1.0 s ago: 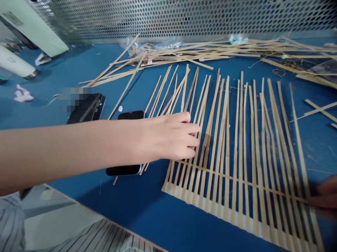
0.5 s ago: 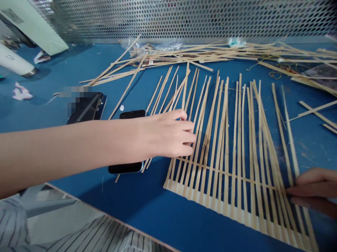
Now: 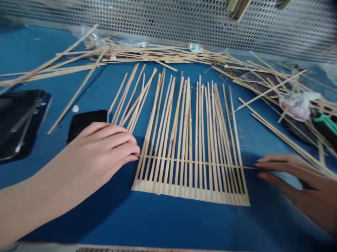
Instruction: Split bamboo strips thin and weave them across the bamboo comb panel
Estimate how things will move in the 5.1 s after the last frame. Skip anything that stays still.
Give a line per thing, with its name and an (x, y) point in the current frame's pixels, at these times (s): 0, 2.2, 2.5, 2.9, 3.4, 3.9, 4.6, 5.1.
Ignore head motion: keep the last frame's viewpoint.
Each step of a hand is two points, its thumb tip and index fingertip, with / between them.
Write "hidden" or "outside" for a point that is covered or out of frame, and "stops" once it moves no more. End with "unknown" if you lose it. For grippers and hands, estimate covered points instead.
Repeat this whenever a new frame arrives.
thin bamboo strip: (196, 162) (195, 176) (197, 177) (199, 178) (201, 182) (204, 182) (198, 182) (197, 179)
right hand: (261, 174)/(258, 168) (267, 190)/(263, 193) (251, 198)/(245, 183) (209, 199)/(215, 183) (210, 196)/(213, 189) (260, 207)/(258, 180) (256, 201)/(261, 195) (248, 194)/(240, 187)

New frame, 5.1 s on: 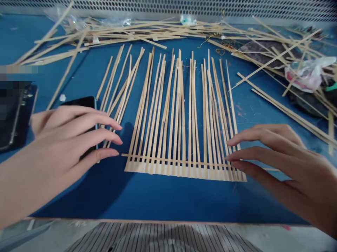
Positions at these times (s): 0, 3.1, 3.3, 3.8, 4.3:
thin bamboo strip: (98, 95) (83, 89) (87, 92) (61, 16) hidden
left hand: (117, 143)/(118, 142) (54, 182)/(43, 169) (63, 175)/(22, 154) (28, 162)/(10, 130) (82, 108)/(87, 89)
right hand: (239, 166)/(231, 161) (90, 84)/(93, 82) (96, 86)/(100, 83) outside unknown

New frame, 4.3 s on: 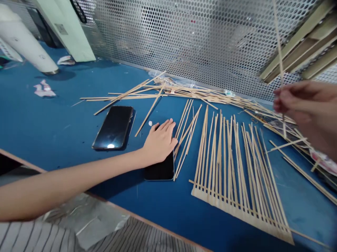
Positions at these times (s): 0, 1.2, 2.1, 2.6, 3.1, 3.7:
thin bamboo strip: (281, 63) (148, 113) (162, 107) (159, 107) (168, 95) (167, 102)
left hand: (173, 137)/(176, 125) (135, 152)/(143, 158) (138, 150)/(140, 158) (140, 151)/(143, 158) (137, 151)/(139, 158) (138, 150)/(140, 157)
right hand: (275, 100)/(270, 96) (168, 154)/(169, 163) (171, 141)/(172, 149) (172, 143)/(172, 150) (177, 141)/(175, 146) (176, 141)/(175, 147)

